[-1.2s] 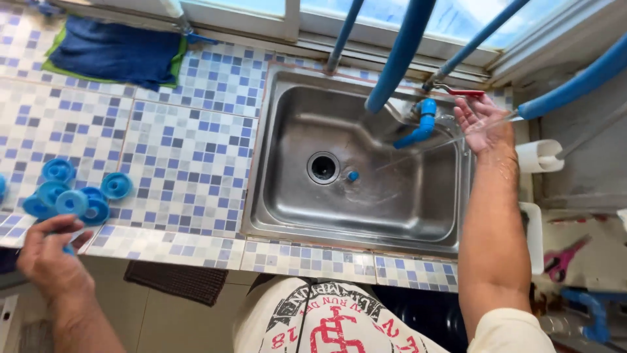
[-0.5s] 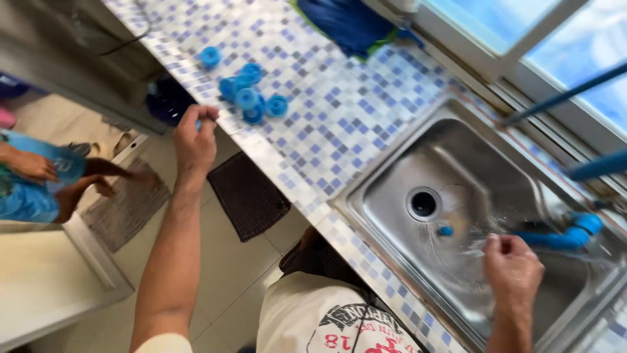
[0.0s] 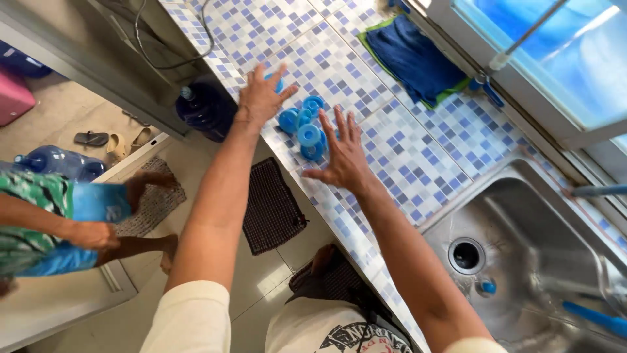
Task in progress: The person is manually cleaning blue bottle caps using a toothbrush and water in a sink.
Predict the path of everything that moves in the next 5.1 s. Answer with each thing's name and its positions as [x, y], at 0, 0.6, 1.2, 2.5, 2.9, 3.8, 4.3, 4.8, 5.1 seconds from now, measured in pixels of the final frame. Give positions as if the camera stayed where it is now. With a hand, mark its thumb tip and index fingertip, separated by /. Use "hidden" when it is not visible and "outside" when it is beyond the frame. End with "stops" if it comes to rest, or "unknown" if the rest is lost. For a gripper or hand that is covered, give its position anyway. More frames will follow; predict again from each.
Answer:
bunch of blue bottle caps: [305, 126] [334, 117] [381, 154] outside [611, 301] [522, 261] [351, 134] [263, 82] [268, 80]
left hand: [298, 86]/[284, 63] [316, 112]/[320, 113] [371, 136]/[373, 132] outside outside [530, 253]/[528, 245] [345, 116]/[353, 120] [226, 57]/[237, 57] [257, 82]/[252, 70]
right hand: [296, 172]/[319, 111] [328, 109]/[341, 97] [401, 147]/[395, 141] outside outside [524, 232]/[516, 231] [384, 119]/[376, 121] [305, 63]/[296, 74] [329, 93]/[320, 99]

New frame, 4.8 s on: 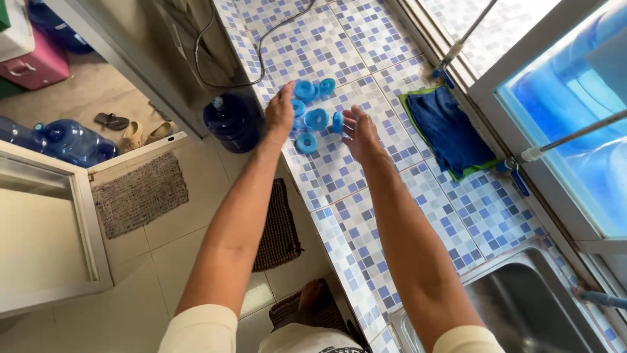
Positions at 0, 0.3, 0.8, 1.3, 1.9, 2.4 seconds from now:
bunch of blue bottle caps: [312, 113] [320, 113] [308, 99] [297, 92] hidden hidden
left hand: [286, 84]/[293, 85] [310, 113]/[307, 101] [341, 116]/[344, 89] [354, 108]/[349, 91] [464, 294]/[461, 279] outside
right hand: [357, 105]/[344, 112] [373, 138]/[361, 140] [388, 170]/[378, 169] [478, 307]/[460, 303] outside outside

